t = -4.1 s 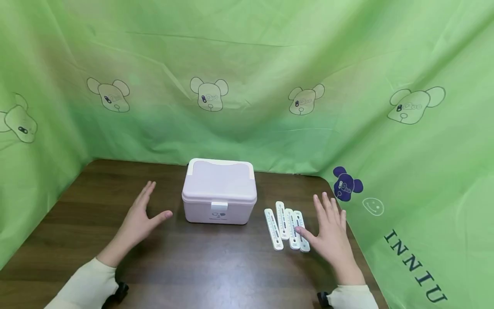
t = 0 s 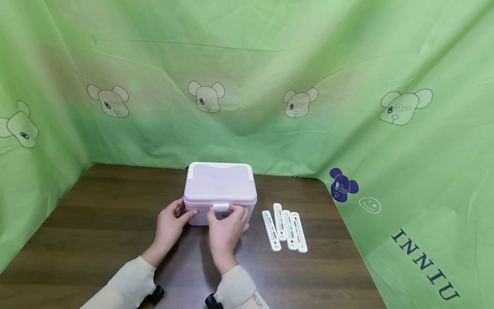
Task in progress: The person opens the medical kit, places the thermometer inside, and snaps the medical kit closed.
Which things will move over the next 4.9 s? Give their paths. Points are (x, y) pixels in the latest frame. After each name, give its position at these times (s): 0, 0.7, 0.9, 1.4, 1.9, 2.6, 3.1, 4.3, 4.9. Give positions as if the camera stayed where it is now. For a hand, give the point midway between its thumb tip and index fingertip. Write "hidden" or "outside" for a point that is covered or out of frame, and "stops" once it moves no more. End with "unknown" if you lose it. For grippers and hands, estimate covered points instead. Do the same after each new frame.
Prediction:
left hand: (206, 203) (206, 205) (207, 205) (206, 205) (207, 205) (201, 198) (206, 193) (205, 180) (204, 165)
right hand: (232, 208) (233, 212) (234, 214) (236, 216) (238, 221) (262, 222) (270, 204) (272, 186) (274, 172)

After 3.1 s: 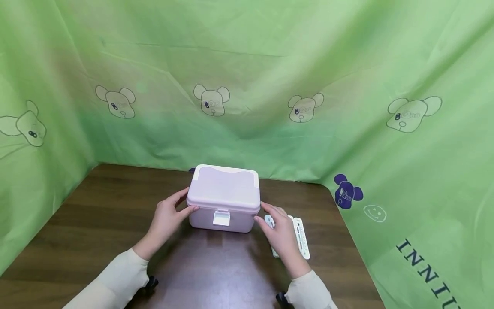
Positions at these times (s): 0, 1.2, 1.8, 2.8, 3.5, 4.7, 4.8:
left hand: (209, 196) (207, 183) (207, 169) (211, 137) (213, 143) (212, 161) (212, 162)
right hand: (272, 209) (275, 192) (277, 178) (278, 151) (273, 154) (269, 171) (269, 172)

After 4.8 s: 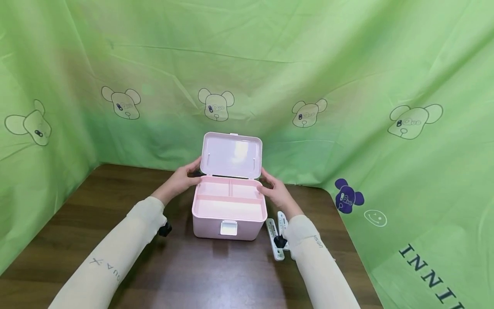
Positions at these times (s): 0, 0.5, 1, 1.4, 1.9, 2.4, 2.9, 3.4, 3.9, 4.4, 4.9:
left hand: (215, 166) (215, 171) (215, 172) (215, 173) (212, 182) (215, 201) (214, 207) (213, 207) unknown
right hand: (272, 176) (272, 182) (272, 182) (272, 183) (276, 193) (280, 207) (296, 220) (314, 235) (318, 253) (320, 254) (326, 249)

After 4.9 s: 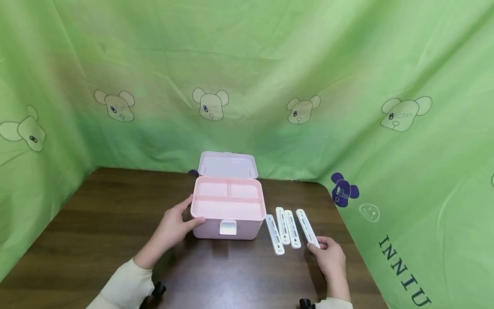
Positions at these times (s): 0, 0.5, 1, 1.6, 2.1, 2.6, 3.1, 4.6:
thermometer in white case: (308, 229) (299, 205) (286, 195) (267, 203) (259, 209) (250, 211) (238, 211) (218, 213)
right hand: (324, 242) (320, 216) (312, 200) (295, 202) (286, 206) (279, 208) (268, 210) (249, 212)

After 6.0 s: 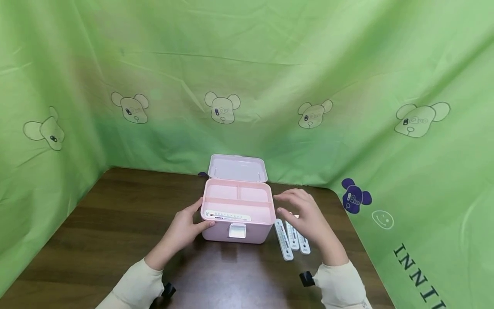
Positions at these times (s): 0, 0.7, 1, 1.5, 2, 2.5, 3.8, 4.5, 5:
thermometer in white case: (303, 239) (303, 239) (303, 239) (303, 239) (303, 239) (303, 234) (318, 210) (307, 196) (285, 203)
right hand: (290, 204) (311, 220) (314, 228) (318, 236) (317, 245) (318, 247) (337, 225) (332, 207) (312, 207)

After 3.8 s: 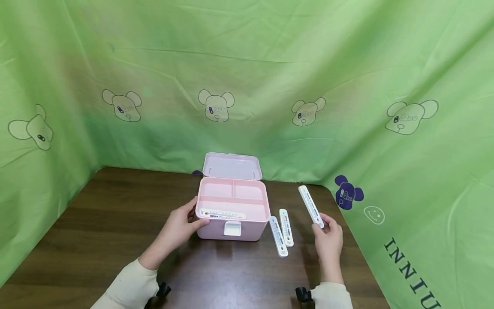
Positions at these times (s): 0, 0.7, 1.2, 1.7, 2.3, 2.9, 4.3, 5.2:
thermometer in white case: (311, 207) (301, 193) (279, 199) (262, 206) (258, 205) (254, 204) (232, 205) (224, 205)
right hand: (330, 221) (325, 204) (306, 204) (290, 208) (284, 205) (281, 203) (262, 207) (254, 208)

